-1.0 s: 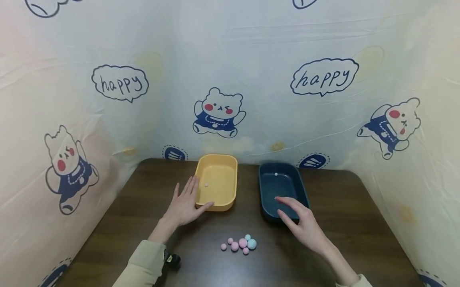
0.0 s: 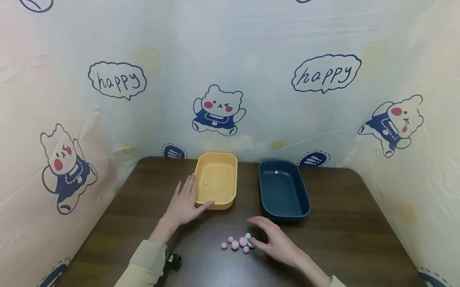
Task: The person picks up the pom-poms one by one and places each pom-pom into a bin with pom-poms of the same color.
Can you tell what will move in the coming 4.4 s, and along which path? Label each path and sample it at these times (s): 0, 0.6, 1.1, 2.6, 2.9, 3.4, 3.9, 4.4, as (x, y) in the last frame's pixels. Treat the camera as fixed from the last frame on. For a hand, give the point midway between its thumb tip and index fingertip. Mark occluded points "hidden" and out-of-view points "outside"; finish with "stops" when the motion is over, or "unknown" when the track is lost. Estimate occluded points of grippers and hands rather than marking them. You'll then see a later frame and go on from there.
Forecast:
large pink pom-pom: (243, 242) (243, 242) (243, 242) (245, 236) (243, 235) (245, 228) (244, 220) (240, 212)
right hand: (240, 231) (232, 242) (232, 244) (237, 238) (235, 238) (235, 231) (234, 223) (231, 214)

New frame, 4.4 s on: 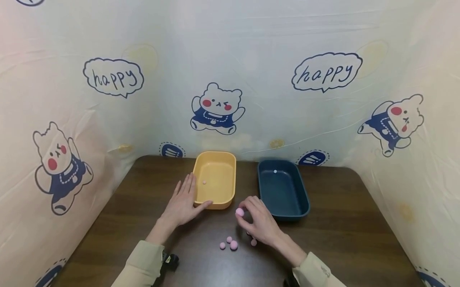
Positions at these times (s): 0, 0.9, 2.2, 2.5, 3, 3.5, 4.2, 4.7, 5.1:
large pink pom-pom: (239, 212) (231, 196) hidden hidden hidden hidden hidden hidden hidden
right hand: (230, 214) (222, 198) (215, 187) (215, 189) (219, 198) (222, 214) (226, 235) (226, 245) (225, 247)

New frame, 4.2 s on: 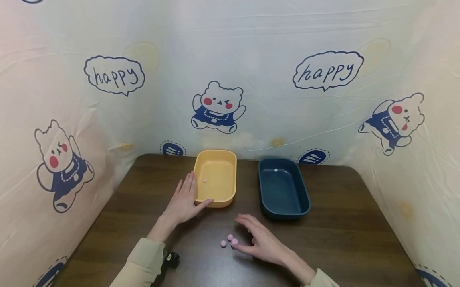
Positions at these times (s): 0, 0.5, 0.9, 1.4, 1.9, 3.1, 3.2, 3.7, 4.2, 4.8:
large pink pom-pom: (234, 242) (234, 242) (234, 242) (234, 242) (234, 243) (237, 231) (237, 230) (236, 222) (233, 211) (232, 194)
right hand: (227, 233) (227, 243) (226, 244) (227, 247) (226, 246) (229, 235) (229, 234) (228, 226) (225, 215) (224, 197)

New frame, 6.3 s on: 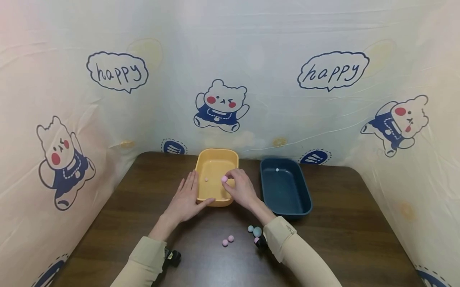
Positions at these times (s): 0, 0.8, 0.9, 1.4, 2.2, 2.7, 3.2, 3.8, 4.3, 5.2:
large pink pom-pom: (224, 179) (224, 182) (224, 182) (231, 188) stops
right hand: (217, 181) (216, 184) (217, 184) (221, 186) (223, 206) (223, 219) (223, 230) (223, 239) stops

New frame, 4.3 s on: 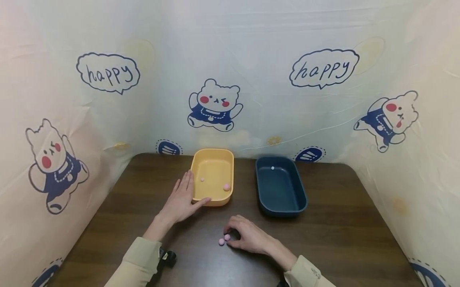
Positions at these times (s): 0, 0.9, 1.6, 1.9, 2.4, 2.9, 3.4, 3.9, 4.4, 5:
small pink pom-pom: (227, 237) (227, 237) (228, 236) (229, 234) (229, 230) (229, 221) (228, 211) (227, 206) (225, 194) (221, 188)
right hand: (219, 240) (218, 240) (220, 238) (221, 236) (221, 231) (221, 223) (220, 213) (218, 207) (217, 196) (213, 189)

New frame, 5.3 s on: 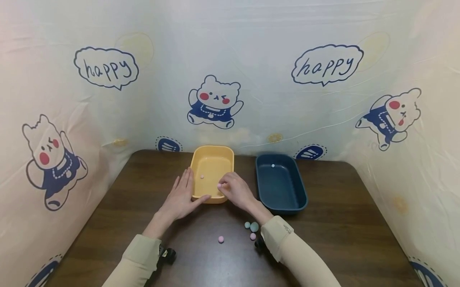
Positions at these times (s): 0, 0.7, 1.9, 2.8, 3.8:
right hand: (211, 187) (209, 181) (211, 189) (214, 215) (214, 234)

